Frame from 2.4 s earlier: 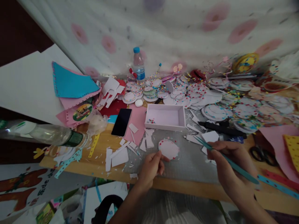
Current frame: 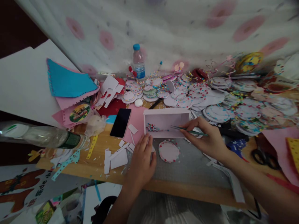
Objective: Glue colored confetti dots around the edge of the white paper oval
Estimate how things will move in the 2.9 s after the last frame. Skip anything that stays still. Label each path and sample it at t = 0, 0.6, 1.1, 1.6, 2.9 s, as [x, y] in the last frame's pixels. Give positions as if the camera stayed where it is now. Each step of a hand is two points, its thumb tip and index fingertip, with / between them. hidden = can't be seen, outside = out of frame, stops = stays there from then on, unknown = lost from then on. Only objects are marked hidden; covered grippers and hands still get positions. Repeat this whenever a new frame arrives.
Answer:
teal tweezers: [186, 130] [177, 130] [177, 130] [192, 130] [203, 174]
left hand: [153, 152]/[154, 136] [153, 153]/[154, 136] [153, 152]/[154, 135] [152, 151]/[154, 136] [167, 164]/[171, 167]
right hand: [183, 131]/[189, 133] [177, 131]/[178, 131] [177, 130]/[178, 129] [183, 129]/[193, 131] [194, 169]/[214, 175]

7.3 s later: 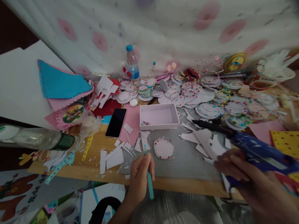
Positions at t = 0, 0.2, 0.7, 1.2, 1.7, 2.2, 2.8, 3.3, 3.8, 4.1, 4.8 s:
teal tweezers: [149, 174] [150, 166] [151, 177] [150, 178] [154, 152] [155, 156] [154, 156] [151, 164] stops
blue hot glue gun: [257, 152] [203, 141] [182, 144] [182, 143] [196, 153] [199, 156] [204, 151] [202, 140] [203, 140] [203, 140] [201, 142]
left hand: [148, 153]/[152, 173] [148, 150]/[153, 166] [154, 145]/[153, 163] [153, 146]/[152, 164] [158, 151]/[155, 173] [160, 156]/[156, 178] [157, 156]/[156, 176] [154, 163]/[151, 174] [153, 162]/[151, 170] stops
right hand: [221, 154]/[221, 159] [191, 150]/[191, 157] [172, 159]/[174, 158] [172, 158]/[174, 159] [180, 160]/[186, 170] [184, 162]/[189, 172] [189, 154]/[195, 164] [190, 145]/[190, 148] [190, 145]/[190, 148] [190, 145]/[191, 148] [189, 148]/[188, 150]

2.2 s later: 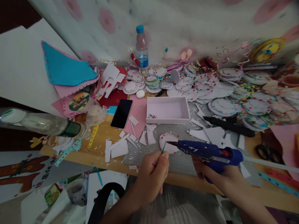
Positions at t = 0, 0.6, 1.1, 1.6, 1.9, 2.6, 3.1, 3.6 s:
teal tweezers: [163, 151] [161, 151] [156, 158] [156, 156] stops
blue hot glue gun: [211, 155] [217, 150] [214, 138] [215, 138] [215, 138] [213, 140] [206, 142] [205, 141]
left hand: [169, 151]/[163, 173] [165, 151]/[163, 171] [159, 157]/[156, 167] [157, 156]/[155, 163] [156, 155]/[154, 163] [157, 155]/[155, 162] stops
right hand: [193, 160]/[198, 171] [199, 152]/[204, 162] [199, 143]/[199, 145] [200, 142]/[199, 146] [200, 143]/[200, 146] [198, 145]/[197, 148] [192, 148]/[188, 150] [192, 147]/[189, 150]

